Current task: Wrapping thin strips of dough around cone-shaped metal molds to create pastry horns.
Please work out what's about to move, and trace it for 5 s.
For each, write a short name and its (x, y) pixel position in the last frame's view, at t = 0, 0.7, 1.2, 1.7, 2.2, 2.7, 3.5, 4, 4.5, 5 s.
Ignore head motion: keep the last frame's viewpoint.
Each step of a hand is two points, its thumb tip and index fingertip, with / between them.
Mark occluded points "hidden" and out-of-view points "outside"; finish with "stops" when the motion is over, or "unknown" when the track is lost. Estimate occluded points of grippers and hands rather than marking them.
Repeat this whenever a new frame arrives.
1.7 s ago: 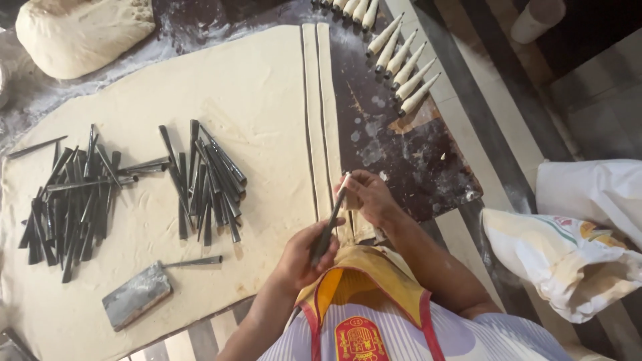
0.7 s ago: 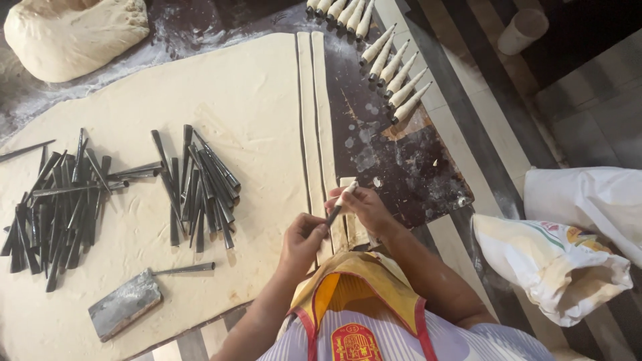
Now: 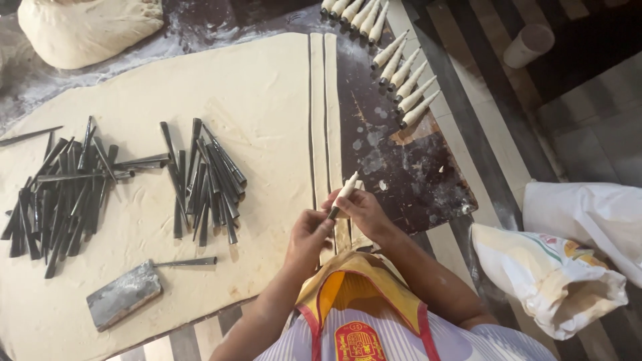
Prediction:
metal cone mold: (340, 201) (339, 203) (351, 193) (350, 199) (353, 198) (358, 195) (361, 192) (355, 186) (356, 188) (348, 190)
thin dough strip: (357, 219) (353, 221) (357, 227) (357, 227) (357, 229) (358, 233) (354, 234) (358, 239) stops
left hand: (325, 218)/(322, 218) (318, 216)/(322, 219) (315, 210)/(318, 208) (314, 208)/(320, 203) (317, 212)/(318, 212) (317, 212)/(320, 208) (318, 214)/(319, 212) (323, 214)/(322, 211) (325, 213)/(324, 211) (330, 220)/(316, 205)
right hand: (339, 199)/(331, 199) (343, 193)/(334, 190) (341, 200)/(335, 194) (343, 205)/(334, 195) (341, 208)/(334, 196) (343, 209)/(336, 195) (338, 209)/(334, 195) (340, 209)/(335, 200) (341, 209)/(333, 201) (338, 215)/(332, 209)

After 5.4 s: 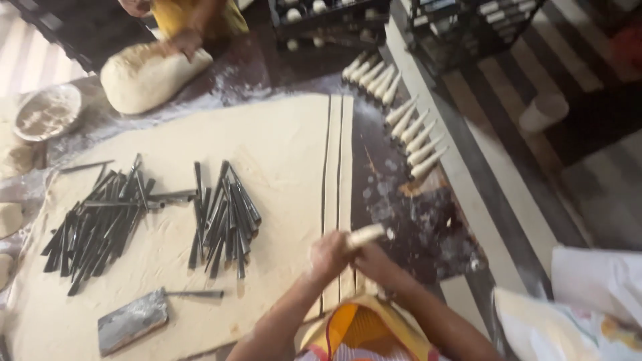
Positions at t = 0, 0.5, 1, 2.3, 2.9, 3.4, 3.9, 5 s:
metal cone mold: (361, 238) (376, 212) (415, 196) (433, 167) stops
metal cone mold: hidden hidden hidden hidden (243, 238) (346, 250) (353, 255) (342, 259)
thin dough strip: (365, 282) (347, 257) (347, 257) (347, 251) (349, 239) (361, 248) (371, 253) (361, 252)
left hand: (353, 247)/(342, 236) (367, 223)/(362, 216) (408, 213)/(400, 196) (239, 270)/(234, 265) (247, 263)/(242, 253) (329, 263)/(334, 249) (334, 262)/(339, 258) (323, 262)/(339, 267)
right hand: (345, 251)/(344, 253) (371, 232)/(364, 225) (400, 220)/(396, 216) (366, 225)/(366, 220) (372, 223)/(367, 221) (366, 239)/(362, 232) (371, 240)/(364, 234) (374, 239)/(366, 236)

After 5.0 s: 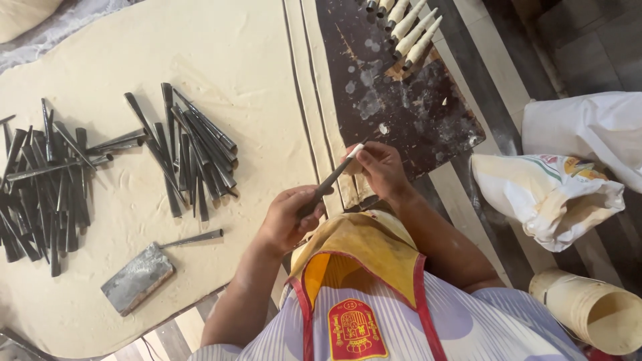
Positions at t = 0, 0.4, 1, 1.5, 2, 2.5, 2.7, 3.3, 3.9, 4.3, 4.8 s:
metal cone mold: (329, 183) (326, 186) (331, 175) (333, 173) (340, 171) (350, 157) (346, 156) (362, 154) (362, 150) (358, 149) (341, 151)
thin dough strip: (351, 178) (350, 179) (348, 177) (353, 175) (350, 181) (350, 184) (352, 183) (354, 184) (358, 189) (352, 191) (323, 204)
left hand: (309, 191)/(327, 192) (305, 194)/(325, 196) (321, 195)/(321, 180) (311, 187)/(327, 181) (321, 187)/(327, 182) (327, 181)/(326, 178) (327, 178)/(325, 174) (327, 167)/(331, 161) (321, 171)/(327, 167) (316, 171)/(322, 169) (302, 171)/(307, 172)
right hand: (361, 152)/(352, 150) (359, 153)/(351, 151) (360, 150)/(349, 140) (362, 146)/(349, 134) (351, 154)/(341, 141) (350, 154)/(340, 142) (348, 156)/(337, 145) (360, 159)/(353, 146) (359, 157)/(352, 143) (346, 161)/(339, 150) (323, 165)/(317, 155)

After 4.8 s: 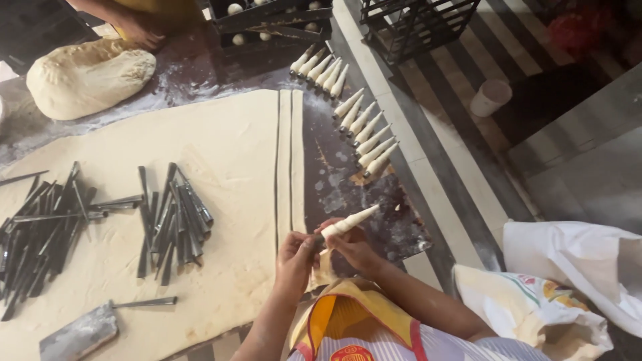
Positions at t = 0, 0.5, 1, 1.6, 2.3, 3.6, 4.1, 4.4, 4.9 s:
metal cone mold: (344, 226) (311, 221) (274, 232) (267, 234) (270, 225) (270, 219) (305, 203) (340, 178) (399, 147)
thin dough strip: (325, 265) (316, 261) (316, 268) (321, 266) (329, 258) (334, 252) (337, 255) stops
left hand: (309, 238)/(312, 239) (295, 242)/(299, 238) (284, 243)/(287, 241) (289, 247)/(289, 251) (296, 248)/(293, 244) (300, 249)/(288, 243) (312, 233)/(302, 230) (329, 220)/(318, 210) (375, 194)/(371, 179)
right hand: (328, 235)/(324, 226) (312, 239)/(307, 228) (303, 244)/(295, 230) (301, 251)/(293, 238) (308, 249)/(298, 237) (311, 248)/(304, 237) (311, 251)/(306, 248) (329, 229)/(322, 216) (373, 208)/(375, 201)

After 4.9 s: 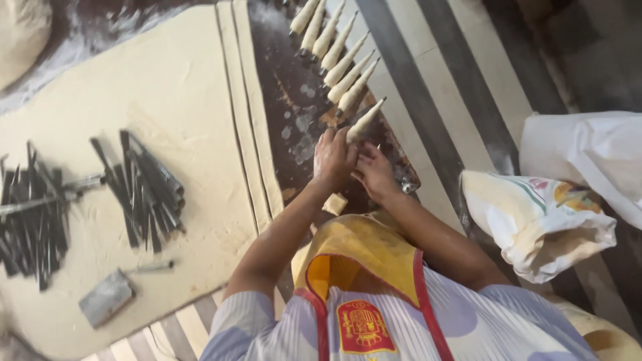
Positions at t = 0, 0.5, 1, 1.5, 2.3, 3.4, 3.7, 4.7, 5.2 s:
metal cone mold: (362, 123) (392, 108) stops
metal cone mold: hidden hidden hidden (166, 210) (286, 224) (296, 227) (288, 232) (280, 234) (283, 245)
thin dough strip: (335, 205) (335, 205) (352, 166) (361, 179) (332, 206) (323, 215) (321, 207) (299, 212) (302, 214)
left hand: (353, 146)/(346, 128) (288, 174)/(282, 156) (228, 253)/(227, 246) (182, 220)/(178, 218) (267, 243)/(267, 228) (279, 243)/(289, 234) (269, 244)/(284, 239) (268, 262)/(277, 249) (262, 259)/(277, 249)
right hand: (355, 159)/(356, 149) (327, 197)/(325, 186) (360, 142)/(346, 150) (367, 167)/(353, 164) (315, 196)/(311, 190) (315, 198)/(311, 194) (314, 200)/(311, 197) (299, 206)/(289, 203) (300, 212)/(291, 191)

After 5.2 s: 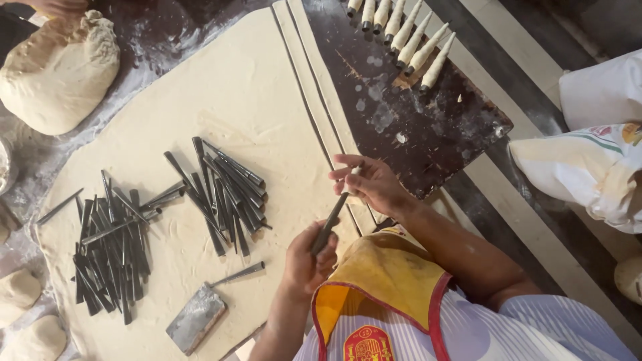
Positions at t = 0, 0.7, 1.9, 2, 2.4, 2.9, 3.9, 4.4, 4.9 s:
metal cone mold: (334, 214) (332, 190) (327, 188) (331, 184) (332, 173) (332, 167) (328, 171) (324, 160) (317, 171)
thin dough strip: (350, 188) (340, 190) (331, 189) (335, 189) (345, 204) (347, 207) (340, 203) (338, 194) (330, 192)
left hand: (316, 228)/(329, 218) (323, 219)/(323, 204) (312, 213)/(315, 212) (319, 213)/(315, 210) (324, 207)/(318, 202) (318, 209)/(312, 207) (314, 207)/(316, 207) (321, 199)/(311, 200) (315, 202)/(310, 183)
right hand: (347, 179)/(336, 160) (335, 183)/(324, 177) (329, 191)/(321, 188) (330, 190)/(321, 187) (330, 187)/(323, 185) (327, 192)/(320, 187) stops

